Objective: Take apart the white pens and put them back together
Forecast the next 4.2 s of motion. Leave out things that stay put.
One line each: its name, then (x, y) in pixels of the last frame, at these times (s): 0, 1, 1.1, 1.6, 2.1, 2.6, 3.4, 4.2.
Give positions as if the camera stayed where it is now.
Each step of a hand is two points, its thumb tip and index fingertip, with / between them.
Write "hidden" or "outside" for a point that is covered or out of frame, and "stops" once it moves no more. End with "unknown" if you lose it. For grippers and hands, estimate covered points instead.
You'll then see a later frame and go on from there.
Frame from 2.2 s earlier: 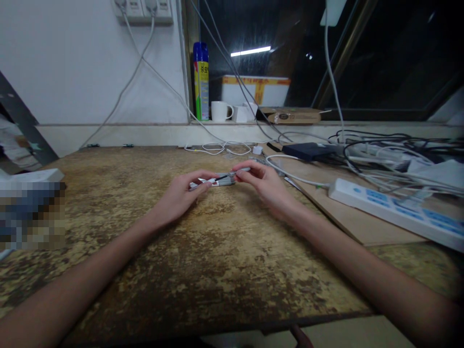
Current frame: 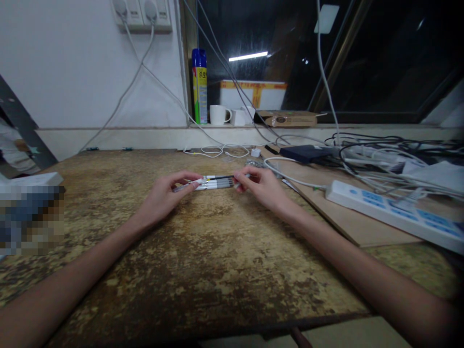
gray pen grip: (242, 181) (246, 175) (246, 175) (242, 180) (247, 185) (248, 185) (237, 186) (230, 191)
black ink refill: (218, 178) (221, 174) (221, 173) (220, 171) (224, 174) (224, 174) (216, 180) (215, 188)
right hand: (235, 175)/(234, 184) (235, 174)/(234, 175) (236, 174)/(234, 174) (238, 168)/(236, 178) (243, 162)/(238, 184) (244, 161)/(239, 184) (232, 175)/(230, 188) (224, 187)/(221, 193)

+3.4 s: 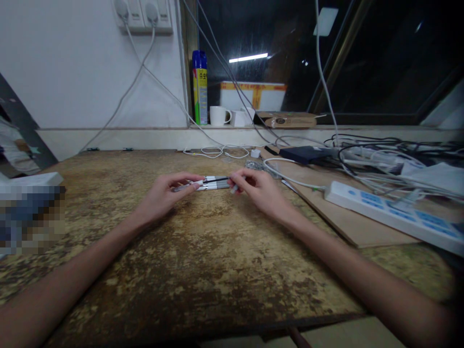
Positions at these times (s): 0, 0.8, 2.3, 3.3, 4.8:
white pen: (188, 187) (195, 190) (192, 188) (199, 191) (205, 193)
gray pen grip: (236, 187) (230, 191) (231, 179) (224, 185) (226, 190)
left hand: (201, 186)/(205, 182) (206, 192)/(209, 187) (203, 188)/(206, 185) (208, 192)/(212, 190) (210, 197)/(213, 192)
right hand: (231, 176)/(230, 188) (223, 188)/(220, 193) (226, 183)/(221, 179) (222, 189)/(213, 185) (220, 190)/(213, 189)

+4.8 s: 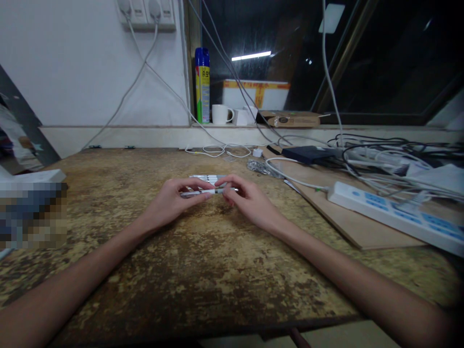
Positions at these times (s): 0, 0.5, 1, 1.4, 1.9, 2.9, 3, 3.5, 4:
white pen: (207, 192) (208, 192) (208, 193) (209, 193) (210, 196) (206, 186) (200, 189) (205, 169) (237, 168)
gray pen grip: (228, 189) (226, 190) (222, 192) (224, 191) (224, 195) (217, 205) (198, 209) (196, 184) (225, 185)
left hand: (212, 196)/(215, 191) (211, 196)/(214, 192) (212, 197)/(216, 192) (213, 197)/(214, 191) (214, 199)/(216, 195) (204, 181)/(210, 173) (204, 182)/(212, 173) (193, 172)/(204, 175) (176, 165)/(185, 172)
right hand: (222, 189)/(216, 188) (222, 188)/(215, 188) (223, 185)/(216, 190) (222, 187)/(217, 190) (223, 186)/(215, 192) (219, 191)/(212, 185) (221, 183)/(215, 178) (220, 130)/(213, 148) (254, 133)/(253, 149)

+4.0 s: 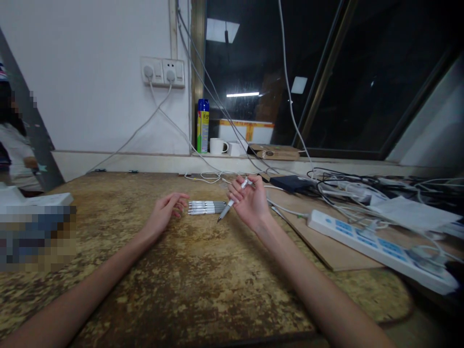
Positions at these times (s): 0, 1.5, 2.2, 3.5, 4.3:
white pen: (233, 199) (235, 196) (234, 198) (233, 200) (212, 199)
left hand: (184, 194)/(189, 199) (183, 196)/(189, 202) (184, 197)/(190, 202) (185, 197)/(191, 204) (194, 202)/(200, 200)
right hand: (247, 173)/(246, 185) (249, 174)/(246, 176) (247, 176)/(244, 176) (246, 175)/(243, 177) (208, 199)/(209, 196)

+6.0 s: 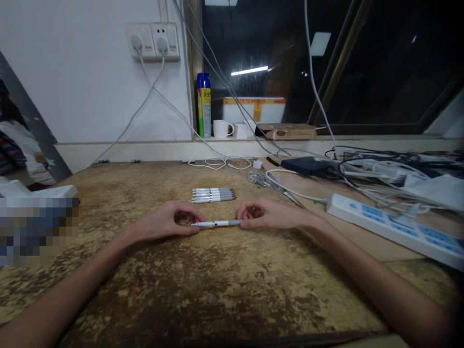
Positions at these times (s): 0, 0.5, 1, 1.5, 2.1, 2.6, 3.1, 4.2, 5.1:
white pen: (213, 200) (213, 200) (213, 200) (213, 200) (217, 201) (220, 202) (221, 203) stops
gray pen grip: (228, 198) (228, 198) (228, 198) (228, 198) (233, 200) (235, 203) (232, 203) (237, 203) (237, 204)
left hand: (199, 231)/(205, 226) (201, 236)/(206, 231) (202, 216)/(206, 215) (212, 200)/(214, 199) (216, 206)/(217, 204) (216, 202)/(221, 201) (217, 207)/(217, 205) (219, 206)/(214, 218) (220, 206)/(215, 219)
right hand: (241, 228)/(241, 226) (242, 232)/(241, 231) (240, 218)/(241, 223) (239, 211)/(241, 215) (239, 208)/(243, 207) (235, 209)/(233, 209) (235, 207)/(237, 214) (233, 208)/(234, 208) (233, 207)/(230, 209)

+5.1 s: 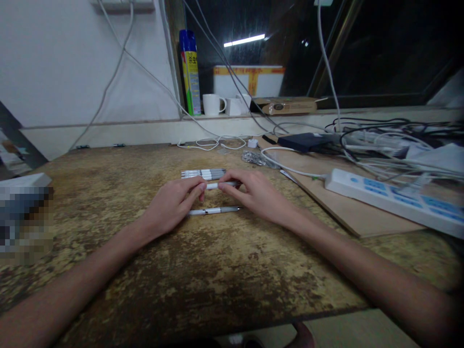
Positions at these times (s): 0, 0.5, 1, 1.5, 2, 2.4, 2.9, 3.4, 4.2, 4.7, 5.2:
white pen: (211, 187) (211, 187) (208, 189) (208, 187) (206, 186) (207, 187) (207, 188) (206, 184) (195, 182) stops
gray pen grip: (226, 185) (228, 186) (227, 187) (227, 186) (227, 183) (228, 184) (228, 187) (229, 181) (236, 167) (241, 165) (238, 172)
left hand: (206, 187)/(203, 202) (208, 188)/(203, 202) (211, 190)/(207, 197) (209, 192)/(202, 197) (210, 190)/(205, 196) (210, 192)/(206, 196) (208, 194)/(208, 194) (206, 193)/(208, 192) (201, 186)/(200, 187) (198, 184)/(194, 190) (199, 185)/(196, 190)
right hand: (221, 187)/(219, 190) (220, 192)/(217, 189) (219, 192)/(215, 190) (220, 191)/(216, 188) (220, 190)/(215, 185) (220, 189)/(216, 185) (220, 187)/(214, 187) (221, 190)/(216, 184) (229, 170)/(225, 169) (235, 164)/(233, 165) (236, 166)/(232, 171)

